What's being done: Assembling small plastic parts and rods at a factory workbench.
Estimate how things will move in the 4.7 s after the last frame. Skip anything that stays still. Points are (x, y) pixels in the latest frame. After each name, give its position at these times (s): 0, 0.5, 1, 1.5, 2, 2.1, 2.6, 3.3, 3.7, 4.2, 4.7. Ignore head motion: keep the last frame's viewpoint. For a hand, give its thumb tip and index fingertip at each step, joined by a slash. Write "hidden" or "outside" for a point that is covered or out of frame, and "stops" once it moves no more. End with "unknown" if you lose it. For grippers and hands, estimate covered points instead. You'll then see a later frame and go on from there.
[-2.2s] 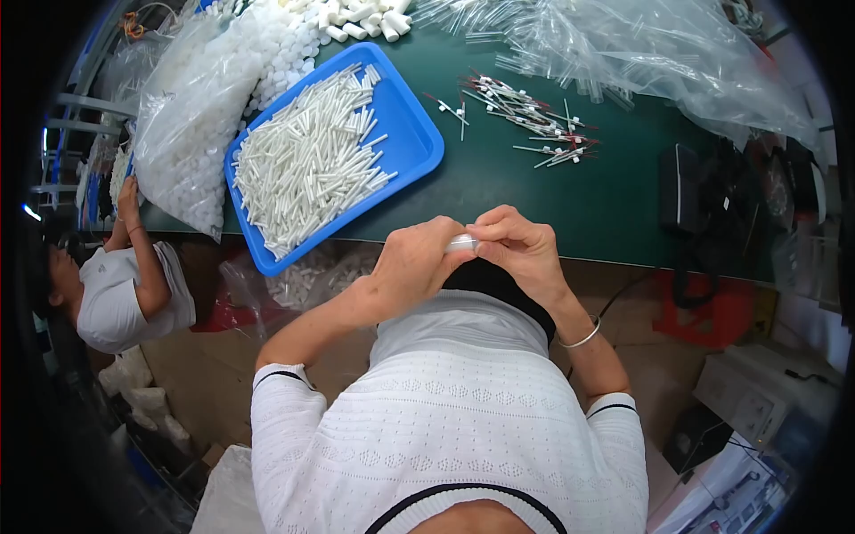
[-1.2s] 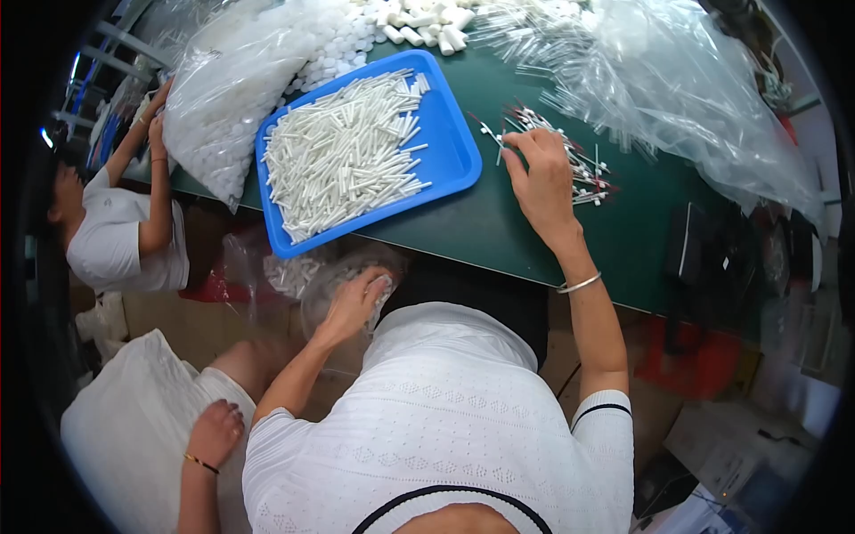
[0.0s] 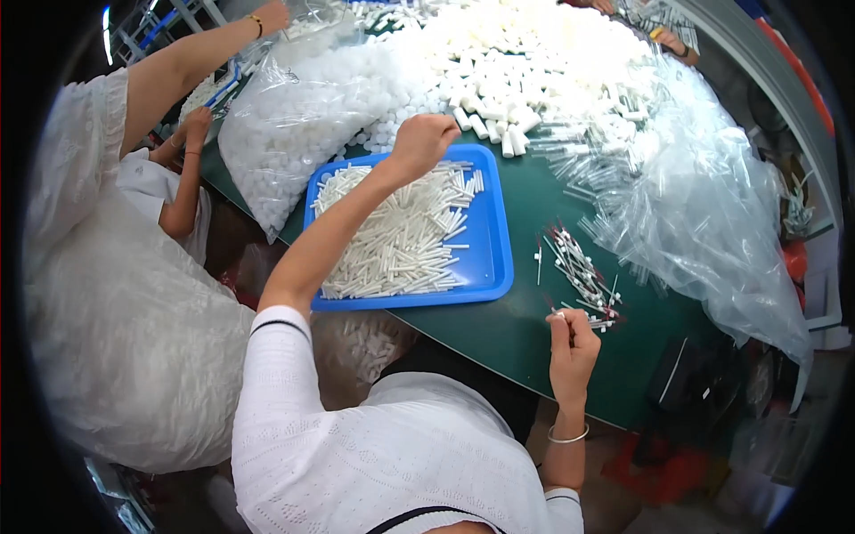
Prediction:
thin rod with red wire and white plug: (560, 316) (545, 325) (529, 335) (521, 347) (519, 346) (517, 343) (508, 343) (549, 322) (551, 319) (514, 331) (558, 326)
translucent round cap: hidden hidden (505, 301) (498, 311) (500, 320) (502, 328) (501, 339) (560, 318) (562, 318) (517, 332) (564, 328)
thin white sleeve: hidden hidden hidden hidden hidden hidden hidden (487, 254) (510, 307) (506, 328) (547, 317)
left hand: (459, 142)/(456, 141) (453, 117)/(451, 114) (495, 295)/(514, 288) (487, 304)/(507, 296) (490, 319)/(508, 306) (493, 327)/(510, 310) (494, 348)/(505, 332) (481, 262)/(481, 255) (500, 311)/(509, 306) (500, 326)/(503, 324) (505, 132)/(514, 132)
right hand: (555, 316)/(551, 320) (548, 325)/(541, 327) (528, 337)/(531, 342) (521, 349)/(524, 356) (521, 348)/(523, 356) (517, 347)/(518, 352) (498, 346)/(500, 341) (570, 324)/(559, 306) (572, 327)/(563, 305) (523, 324)/(517, 330) (555, 334)/(566, 313)

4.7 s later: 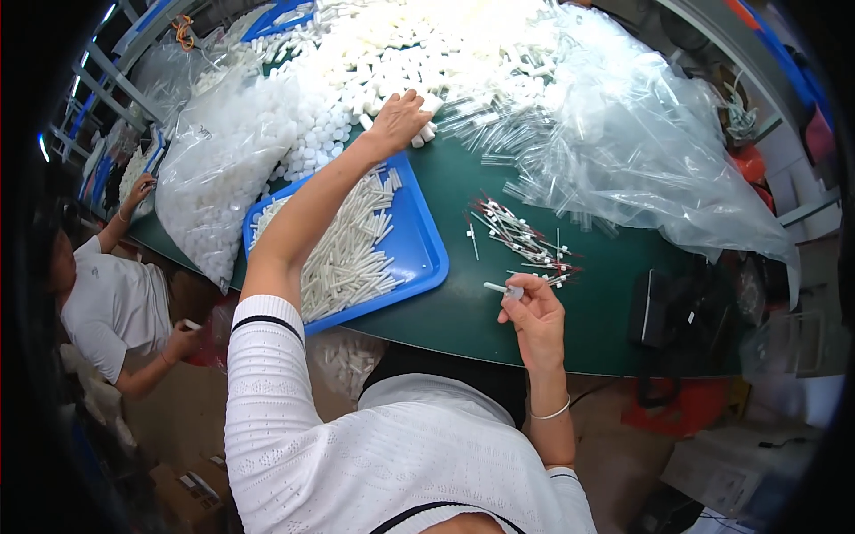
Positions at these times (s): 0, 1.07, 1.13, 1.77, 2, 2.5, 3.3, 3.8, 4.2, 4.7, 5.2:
thin rod with red wire and white plug: (509, 292) (484, 311) hidden hidden hidden hidden hidden hidden hidden hidden hidden
translucent round cap: (516, 292) (492, 306) (491, 305) (488, 314) (524, 304) (517, 316) (493, 318) (466, 332) (466, 336) (470, 328) hidden
thin white sleeve: (496, 287) (467, 310) (465, 309) hidden hidden hidden hidden hidden hidden hidden hidden
white foam cylinder: hidden (467, 303) (466, 302) (468, 302) (504, 289) (495, 306) (469, 315) (455, 331) (451, 333) (460, 339) (366, 362)
clear plastic tube: hidden hidden hidden hidden (460, 131) (459, 293) (457, 313) (454, 331) (450, 333) (460, 339) (366, 362)
left hand: (415, 121)/(424, 119) (450, 311)/(458, 294) (450, 313)/(456, 292) (476, 129)/(470, 122) (470, 139)/(463, 134) (465, 300)/(479, 288) (453, 322)/(464, 309) (454, 323)/(446, 326) (454, 345)/(452, 332) (456, 322)/(464, 357) (366, 365)/(370, 354)
right hand: (508, 301)/(514, 277) (491, 312)/(487, 293) (487, 314)/(486, 294) (473, 314)/(480, 296) (503, 302)/(512, 283) (498, 317)/(500, 296) (485, 330)/(493, 299) (467, 335)/(470, 333) (467, 340)/(465, 327) (474, 333)/(461, 318) (481, 251)/(487, 238)

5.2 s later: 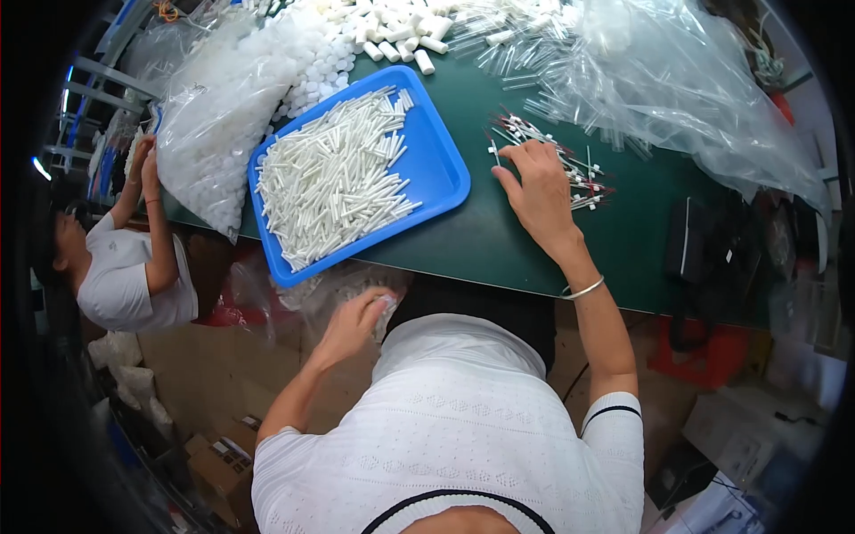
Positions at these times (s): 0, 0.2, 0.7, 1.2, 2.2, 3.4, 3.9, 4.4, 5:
thin rod with red wire and white plug: hidden hidden (539, 178) (507, 210) (488, 243) (495, 221) (506, 207) (485, 223) (543, 207)
translucent round cap: hidden hidden hidden (415, 126) (464, 226) (504, 215) (516, 204) (490, 223) (551, 205)
thin white sleeve: hidden hidden hidden hidden hidden hidden (465, 213) (474, 223) (527, 198)
white foam cylinder: (425, 61) (425, 61) (425, 61) (425, 61) (425, 61) (425, 61) (425, 61) (425, 61) (454, 64)
left hand: (384, 306)/(388, 295) (366, 313)/(365, 300) (348, 62)/(348, 61) (409, 129)/(416, 115) (454, 225)/(467, 204) (405, 156)/(399, 152) (458, 224)/(464, 213) (465, 228)/(474, 218) (454, 75)/(449, 61)
right hand: (500, 172)/(507, 158) (498, 152)/(503, 145) (537, 178)/(529, 166) (506, 217)/(496, 221) (488, 246)/(494, 246) (516, 215)/(498, 198) (525, 207)/(512, 186) (487, 218)/(485, 224) (550, 209)/(545, 191)

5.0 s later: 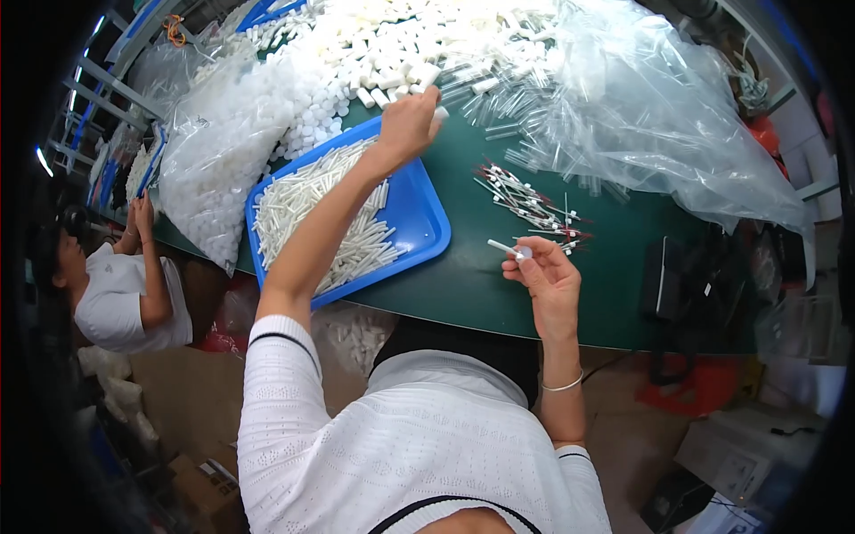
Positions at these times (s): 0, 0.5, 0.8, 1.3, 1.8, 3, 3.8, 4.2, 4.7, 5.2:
thin rod with red wire and white plug: (518, 255) (502, 262) (495, 272) (493, 275) (487, 280) hidden hidden hidden hidden hidden
translucent round cap: (525, 252) (507, 259) (503, 272) (499, 273) (492, 276) (532, 286) (481, 306) (477, 316) (480, 325) (475, 300)
thin white sleeve: (502, 247) (488, 248) (482, 266) (478, 261) (466, 282) hidden hidden hidden hidden hidden
white foam cylinder: (438, 113) (473, 264) (466, 272) (464, 268) (467, 275) (510, 278) (473, 308) (462, 318) (469, 340) (465, 326)
clear plastic tube: hidden hidden hidden hidden hidden (471, 270) (472, 304) (462, 313) (469, 335) (466, 321)
left hand: (439, 124)/(434, 110) (462, 276)/(465, 251) (451, 274)/(456, 264) (457, 286)/(464, 254) (452, 284)/(461, 265) (474, 277)/(490, 267) (470, 300)/(464, 305) (467, 327)/(467, 307) (470, 321)/(469, 348) (457, 291)/(470, 334)
right hand: (524, 256)/(520, 240) (516, 259)/(498, 246) (516, 266)/(496, 260) (507, 270)/(494, 261) (488, 283)/(486, 265) (510, 289)/(512, 267) (484, 307)/(485, 303) (480, 323)/(477, 307) (482, 329)/(471, 319) (460, 343)/(478, 302)

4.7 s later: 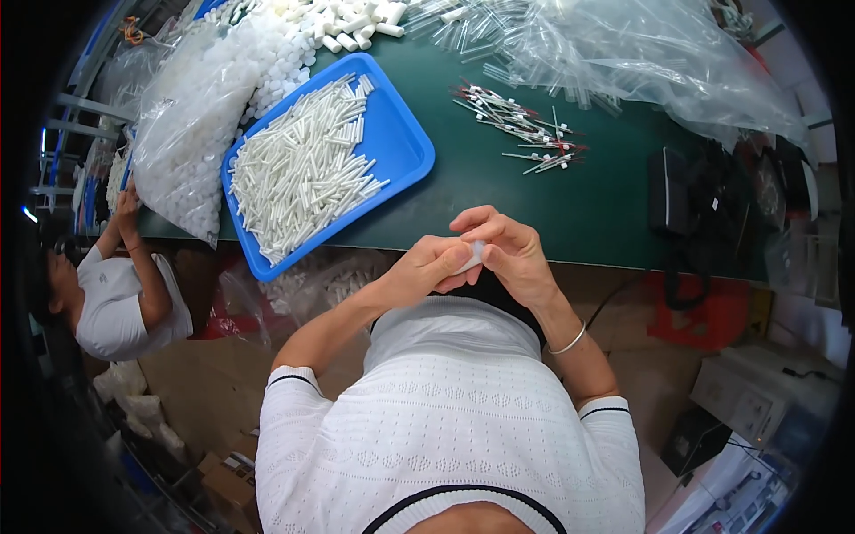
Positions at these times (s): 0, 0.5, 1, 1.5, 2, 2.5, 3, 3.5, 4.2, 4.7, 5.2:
translucent round cap: (478, 248) (470, 223) (454, 226) hidden hidden hidden hidden hidden hidden hidden hidden
white foam cylinder: (468, 260) (463, 247) (450, 251) hidden hidden hidden hidden hidden hidden hidden hidden
clear plastic tube: (468, 260) (463, 247) (450, 251) hidden hidden hidden hidden hidden hidden hidden hidden
thin rod with red wire and white plug: hidden hidden hidden hidden (482, 176) (478, 151) (479, 158) (483, 171) (475, 216) (462, 211) (450, 217)
translucent round cap: hidden hidden hidden hidden hidden hidden hidden (401, 116) (441, 193) (452, 210) (445, 215)
left hand: (467, 244)/(469, 277) (449, 216)/(469, 261) (432, 224)/(463, 246) (380, 266)/(389, 263) (472, 193)/(486, 192) (446, 166)/(449, 145) (325, 65)/(322, 65) (384, 108)/(394, 99) (425, 197)/(443, 177) (443, 218)/(453, 196) (445, 228)/(449, 206)
right hand: (482, 250)/(468, 241) (460, 274)/(473, 221) (446, 275)/(454, 217) (532, 165)/(528, 157) (473, 183)/(474, 152) (466, 160)/(464, 154) (468, 166)/(464, 163) (479, 175)/(468, 186) (476, 219)/(478, 225) (464, 218)/(466, 219) (454, 222)/(448, 224)

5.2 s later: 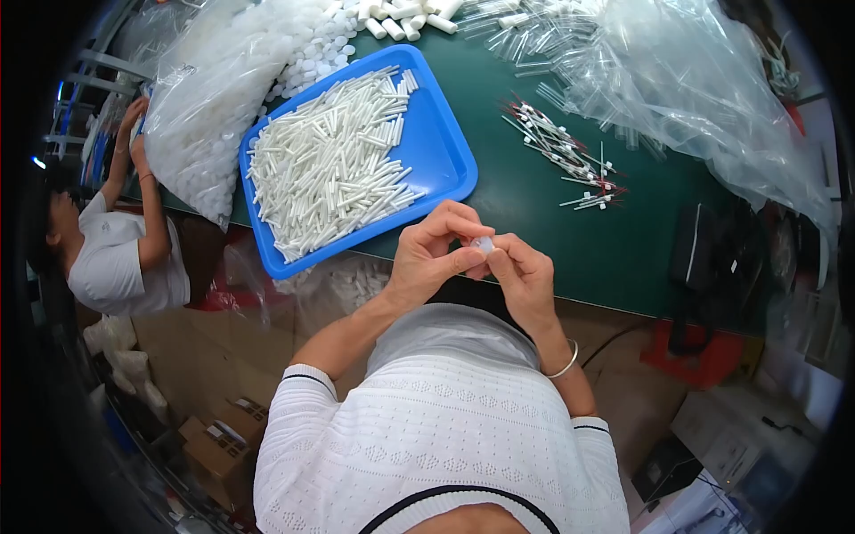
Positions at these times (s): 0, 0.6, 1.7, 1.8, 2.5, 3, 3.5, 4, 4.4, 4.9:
thin rod with red wire and white plug: (486, 247) (523, 220) (511, 213) (531, 194) (540, 210) (532, 227) (524, 230) hidden hidden hidden
translucent round cap: (481, 244) (532, 218) (515, 210) (539, 191) (546, 205) (537, 222) (530, 224) (573, 251) (585, 249) hidden
thin white sleeve: hidden hidden (498, 209) (508, 188) (517, 194) (512, 216) (500, 231) hidden hidden hidden
white foam cylinder: hidden hidden hidden hidden (498, 210) (502, 225) (501, 222) (555, 232) (565, 233) (509, 251)
clear plastic tube: hidden hidden hidden hidden hidden hidden hidden hidden (518, 208) (488, 245)
left hand: (480, 259)/(487, 236) (416, 163)/(412, 157) (478, 181)/(484, 169) (433, 30)/(414, 25) (488, 218)/(496, 198) (481, 232)/(490, 210) (485, 233)/(493, 207) (543, 104)/(551, 97) (519, 216)/(530, 201) (489, 257)/(503, 241)
right hand: (489, 253)/(481, 252) (534, 229)/(527, 202) (512, 214)/(509, 205) (535, 205)/(536, 177) (553, 211)/(540, 194) (550, 225)/(533, 211) (524, 234)/(525, 214) (555, 240)/(562, 222) (567, 241)/(572, 221) (524, 260)/(522, 245)

